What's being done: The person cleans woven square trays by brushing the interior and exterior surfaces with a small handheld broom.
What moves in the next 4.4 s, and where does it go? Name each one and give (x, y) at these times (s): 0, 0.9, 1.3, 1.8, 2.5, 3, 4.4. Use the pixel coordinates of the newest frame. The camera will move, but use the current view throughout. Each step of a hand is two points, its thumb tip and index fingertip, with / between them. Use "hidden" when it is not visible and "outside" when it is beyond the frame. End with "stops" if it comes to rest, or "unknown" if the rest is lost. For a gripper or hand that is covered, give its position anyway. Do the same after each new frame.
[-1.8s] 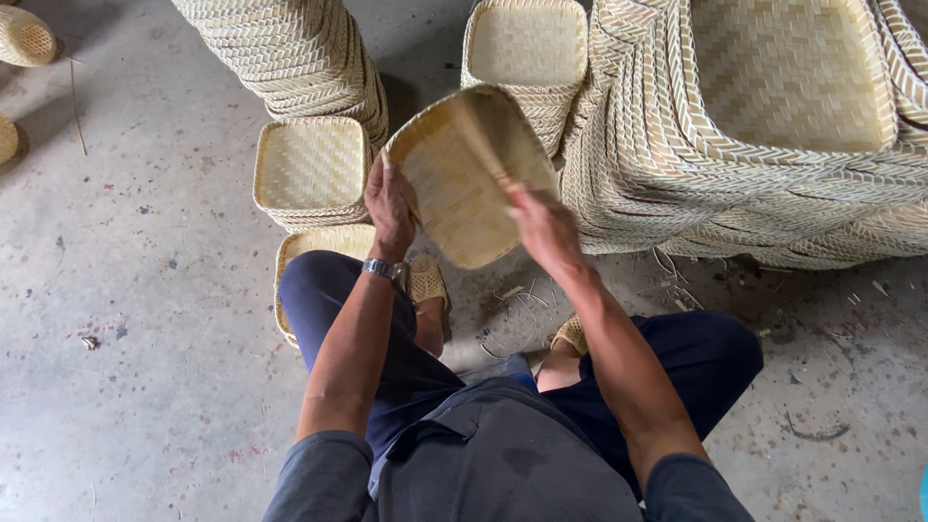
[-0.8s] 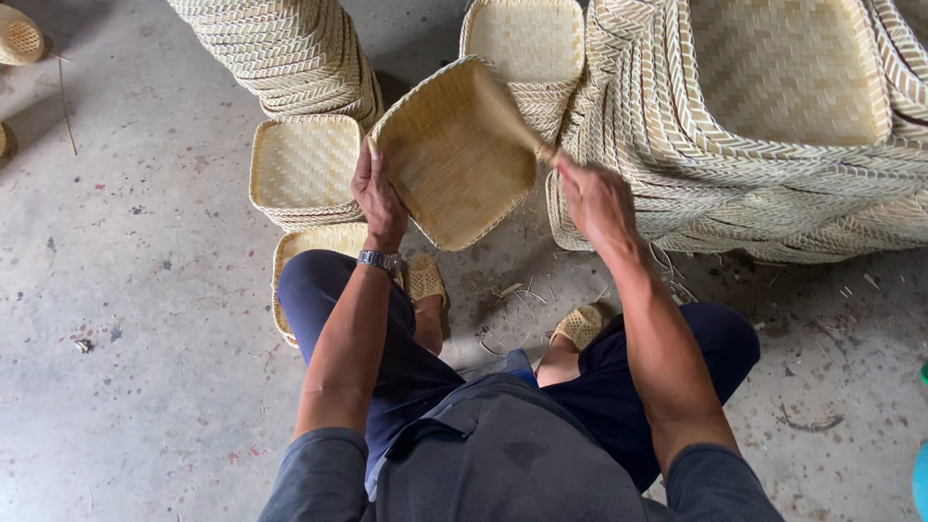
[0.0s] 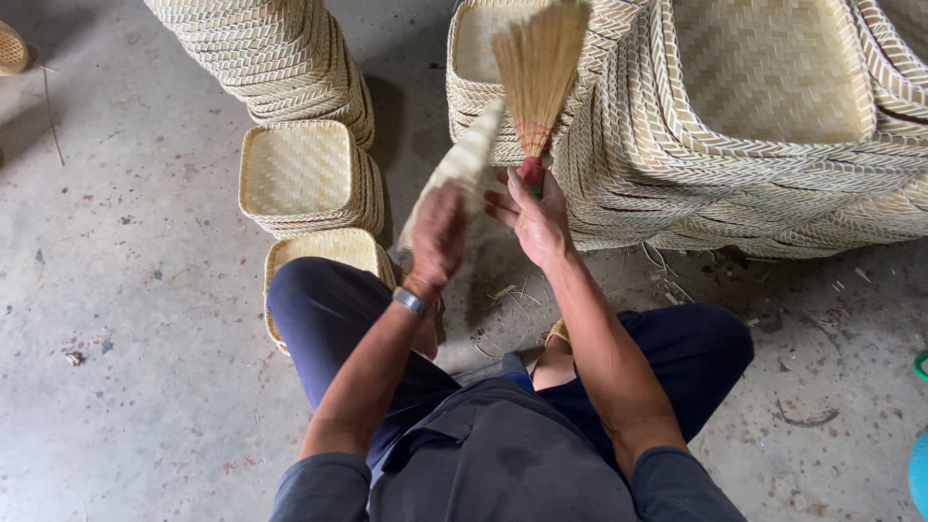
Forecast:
small straw hand broom with red and green handle: (536, 109) (467, 180) (496, 267) (484, 262) (480, 264) (483, 272) (497, 284)
square woven bamboo tray: (455, 177) (444, 150) (414, 77) outside (507, 22) (509, 30) (509, 30)
square woven bamboo tray: (316, 249) (316, 249) (316, 249) (316, 249) (316, 249) (316, 249) (233, 265)
left hand: (466, 212)/(461, 185) (379, 185)/(388, 181) (383, 94)/(385, 102) (488, 57)/(492, 50) (496, 82)/(502, 74) (430, 131)/(439, 103) (175, 307)/(174, 307)
right hand: (511, 181)/(519, 177) (512, 220)/(508, 201) (530, 296)/(534, 279) (524, 293)/(518, 273) (522, 295)/(514, 273) (526, 297)/(518, 282) (528, 312)/(531, 297)

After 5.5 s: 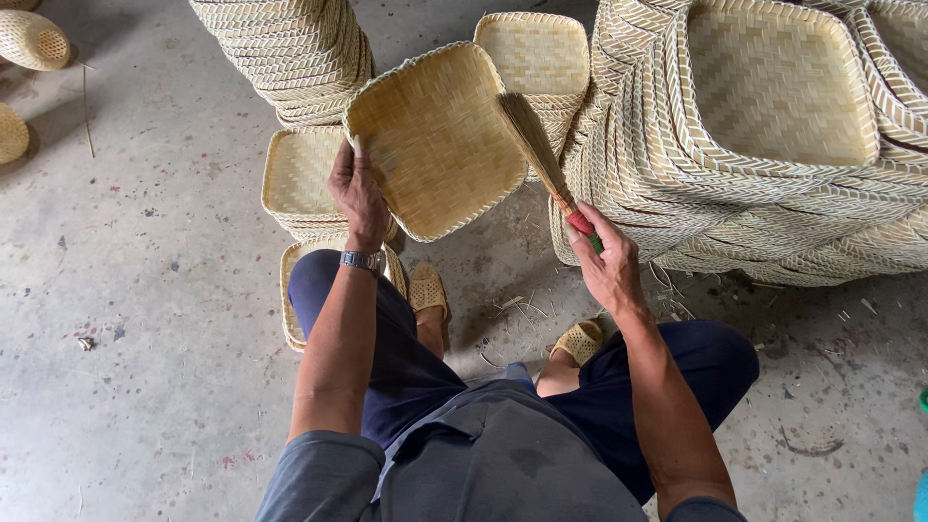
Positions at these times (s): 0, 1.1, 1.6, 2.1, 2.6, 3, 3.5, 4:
small straw hand broom with red and green handle: (548, 168) (468, 231) (478, 250) (473, 242) (610, 139) (554, 167) (489, 227) (557, 189)
square woven bamboo tray: (438, 141) (479, 159) (477, 166) (462, 164) (504, 208) (516, 206) (476, 242) (489, 203)
left hand: (360, 144)/(366, 131) (419, 165)/(406, 137) (420, 171)/(411, 146) (408, 176)/(398, 153) (418, 184)/(419, 165) (494, 190)/(497, 190) (479, 209)/(492, 198) (435, 208)/(445, 193)
right hand: (570, 231)/(578, 204) (504, 249)/(493, 237) (511, 279)/(503, 262) (523, 272)/(514, 259) (574, 208)/(589, 197) (547, 233)/(560, 229) (521, 275)/(533, 261) (573, 224)/(573, 218)

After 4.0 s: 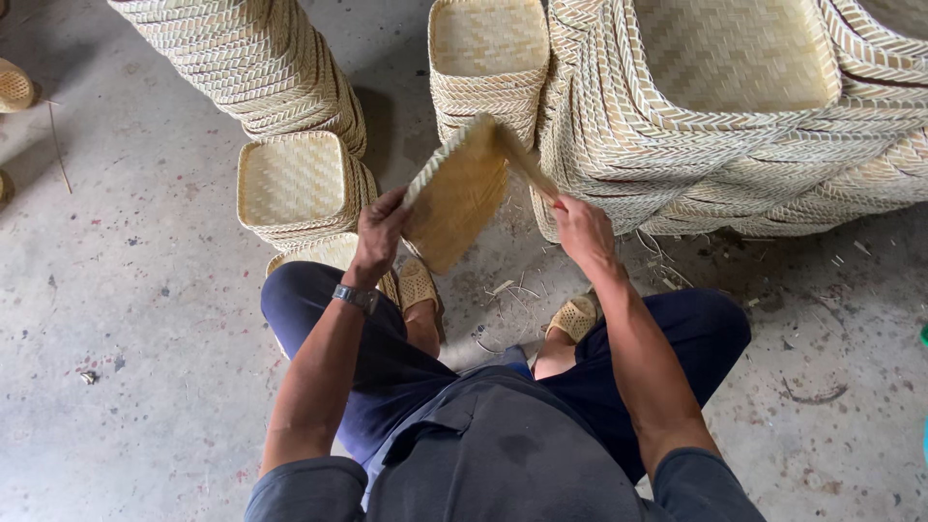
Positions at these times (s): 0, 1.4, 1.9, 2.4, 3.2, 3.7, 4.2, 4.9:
small straw hand broom with red and green handle: (531, 171) (517, 178) (498, 247) (485, 244) (478, 252) (483, 256) (488, 275) (497, 291)
square woven bamboo tray: (457, 194) (422, 178) (421, 5) (472, 12) (486, 26) stops
square woven bamboo tray: (310, 254) (310, 254) (310, 254) (310, 254) (310, 254) (310, 254) (312, 291) (298, 326)
left hand: (408, 204)/(417, 187) (375, 215)/(375, 200) (437, 72)/(432, 52) (448, 78)/(456, 71) (432, 87)/(450, 68) (320, 298)/(269, 292) (324, 332)/(319, 349) (294, 367)/(271, 379)
right hand: (550, 205)/(549, 199) (521, 245)/(526, 229) (522, 281)/(522, 267) (512, 277)/(509, 258) (506, 282)/(506, 268) (512, 284)/(509, 268) (515, 298)/(516, 284) (524, 310)/(525, 300)

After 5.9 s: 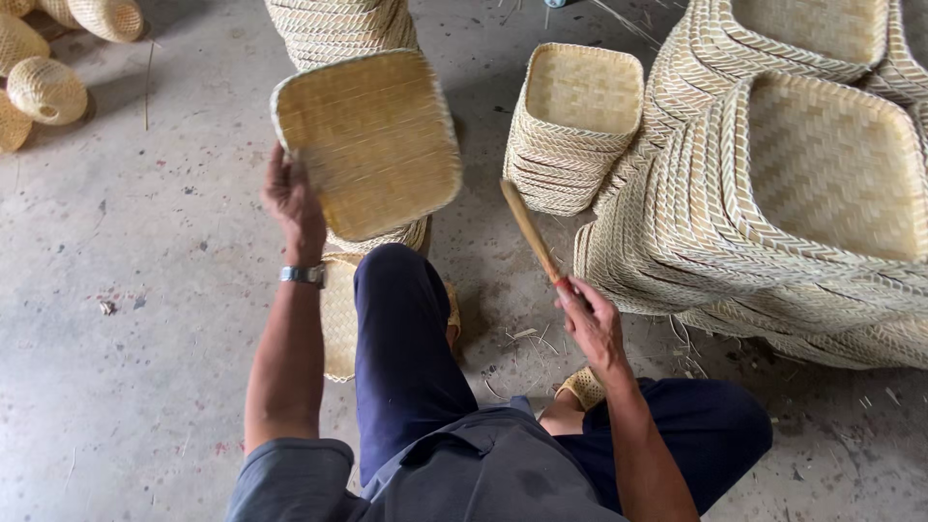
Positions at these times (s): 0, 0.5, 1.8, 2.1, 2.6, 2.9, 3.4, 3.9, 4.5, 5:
small straw hand broom with red and green handle: (539, 249) (502, 158) (528, 235) (535, 157) (654, 157) (653, 169) (543, 199) (618, 202) (522, 208) (573, 196)
square woven bamboo tray: (368, 145) (513, 182) (502, 163) (530, 178) (512, 187) (527, 211) (530, 250) (502, 214) (524, 203) (490, 163)
left hand: (296, 158)/(286, 136) (450, 175)/(444, 152) (445, 169)/(438, 144) (468, 176)/(463, 152) (438, 174)/(437, 152) (456, 182)/(445, 158) (529, 211)/(521, 217) (463, 201)/(466, 202) (459, 179)/(468, 157) (413, 164)/(414, 145)
right hand: (565, 295)/(561, 280) (548, 214)/(541, 206) (572, 252)/(578, 274) (582, 206)/(578, 191) (619, 229)/(633, 230) (584, 236)/(605, 232) (541, 270)/(548, 257) (621, 253)/(628, 236) (566, 256)/(566, 235) (597, 249)/(594, 238)

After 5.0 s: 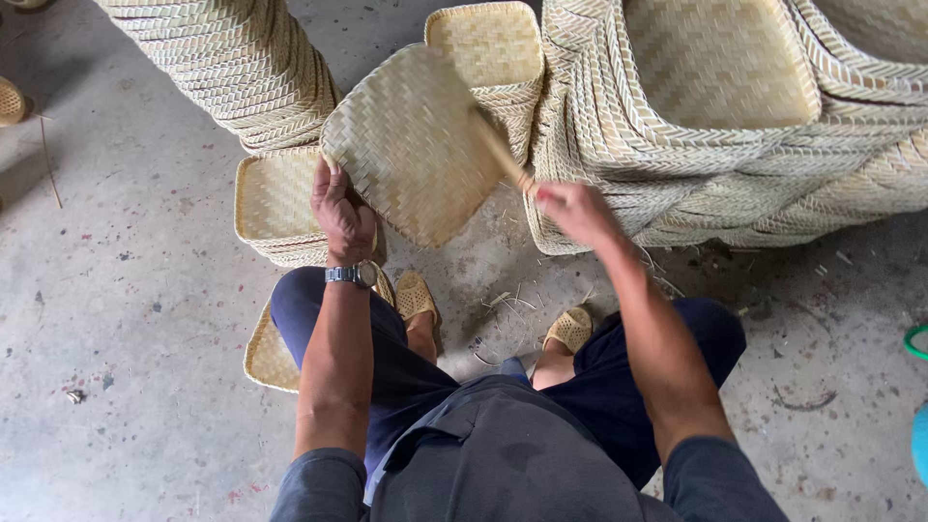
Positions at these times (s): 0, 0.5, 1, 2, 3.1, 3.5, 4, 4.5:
small straw hand broom with red and green handle: (505, 157) (504, 125) (505, 258) (490, 255) (480, 279) (484, 293) (432, 170) (449, 143)
square woven bamboo tray: (413, 145) (416, 154) (425, 55) (492, 28) (482, 41) stops
square woven bamboo tray: (271, 348) (271, 348) (271, 348) (271, 348) (309, 342) (296, 333) (271, 155) (408, 130)
left hand: (339, 166)/(335, 147) (358, 187)/(355, 182) (417, 80)/(416, 68) (514, 86)/(519, 88) (317, 355)/(257, 373) (260, 362)/(269, 372) (189, 212)/(175, 196) (333, 163)/(329, 140)
right hand: (540, 201)/(536, 192) (507, 207)/(502, 176) (533, 297)/(530, 274) (515, 289)/(510, 266) (517, 306)/(506, 287) (523, 314)/(512, 297) (487, 221)/(484, 199) (510, 171)/(503, 161)

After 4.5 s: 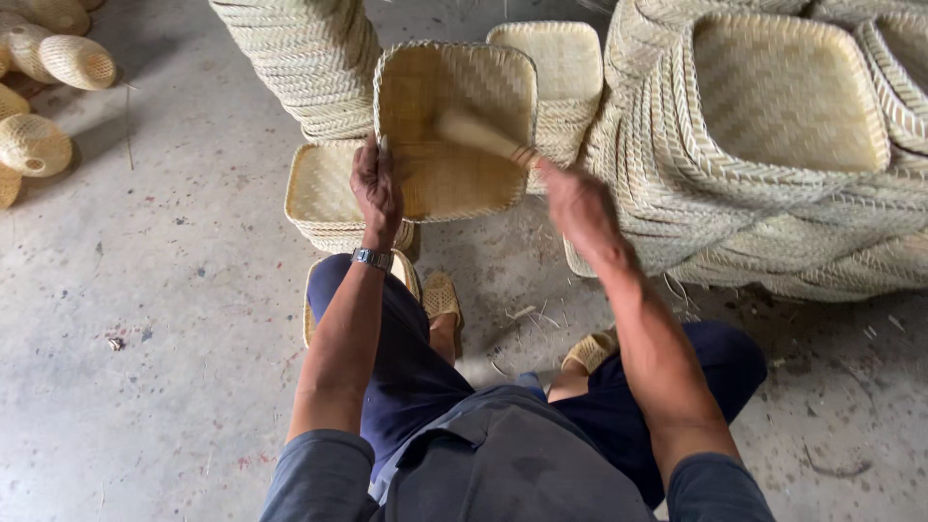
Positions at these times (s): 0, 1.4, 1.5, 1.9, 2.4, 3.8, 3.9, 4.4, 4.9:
small straw hand broom with red and green handle: (496, 142) (587, 120) (596, 118) (471, 180) (509, 180) (467, 219) (499, 187) (481, 218) (603, 154)
square woven bamboo tray: (455, 130) (494, 211) (496, 213) (483, 223) (487, 205) (405, 148) (397, 144) (421, 150) (480, 200)
left hand: (385, 148)/(384, 127) (415, 188)/(425, 161) (418, 189)/(427, 163) (485, 199)/(486, 194) (447, 205)/(450, 189) (400, 164)/(394, 163) (403, 153)/(391, 150) (422, 168)/(423, 168) (513, 259)/(526, 239)
right hand: (551, 175)/(545, 167) (589, 187)/(614, 174) (579, 192)/(592, 194) (521, 239)/(533, 226) (537, 232)/(540, 204) (525, 267)/(517, 249) (549, 253)/(534, 234) (531, 272)/(522, 261) (557, 220)/(569, 226)

